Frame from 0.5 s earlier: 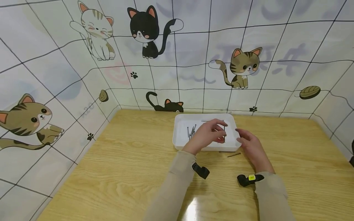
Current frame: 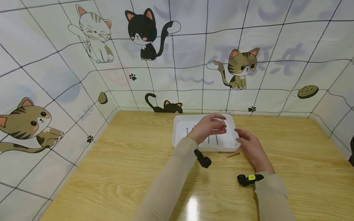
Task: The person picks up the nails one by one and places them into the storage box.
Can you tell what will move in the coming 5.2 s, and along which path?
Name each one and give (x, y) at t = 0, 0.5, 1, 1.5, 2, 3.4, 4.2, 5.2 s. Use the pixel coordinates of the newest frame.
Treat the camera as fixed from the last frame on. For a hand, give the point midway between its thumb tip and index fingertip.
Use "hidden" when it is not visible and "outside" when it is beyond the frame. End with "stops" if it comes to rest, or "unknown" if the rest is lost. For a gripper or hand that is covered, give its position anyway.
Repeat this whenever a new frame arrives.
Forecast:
thin metal nail: (225, 128) (220, 130) hidden hidden hidden hidden (219, 136) (219, 136)
left hand: (228, 122) (223, 125) (223, 130) (222, 134) (221, 134) (229, 141) (231, 149) (231, 157)

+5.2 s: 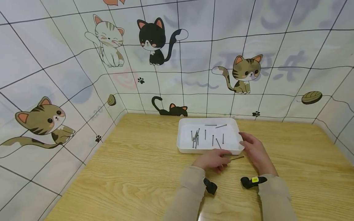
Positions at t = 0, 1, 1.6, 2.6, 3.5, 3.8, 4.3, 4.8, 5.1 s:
thin metal nail: (237, 158) (237, 158) (237, 158) (243, 160) (237, 164) (239, 164) (236, 160) (229, 145) (223, 132)

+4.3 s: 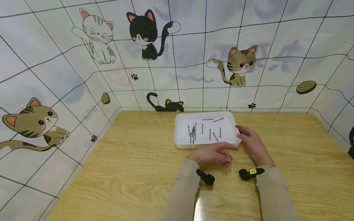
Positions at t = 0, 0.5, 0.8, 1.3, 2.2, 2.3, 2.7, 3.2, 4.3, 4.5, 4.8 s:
thin metal nail: (233, 153) (226, 139) (219, 126) (209, 123) hidden hidden hidden hidden hidden (207, 132) (207, 132)
left hand: (236, 155) (230, 139) (223, 126) (213, 122) (210, 127) (210, 127) (211, 125) (218, 124) (231, 138) (234, 143) (235, 147)

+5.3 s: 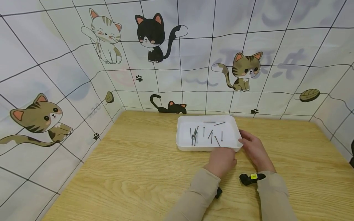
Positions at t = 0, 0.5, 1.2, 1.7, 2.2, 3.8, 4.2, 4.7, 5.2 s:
thin metal nail: hidden hidden hidden hidden (227, 152) hidden (219, 136) stops
left hand: (235, 159) (234, 158) (231, 163) (228, 166) (232, 150) unknown

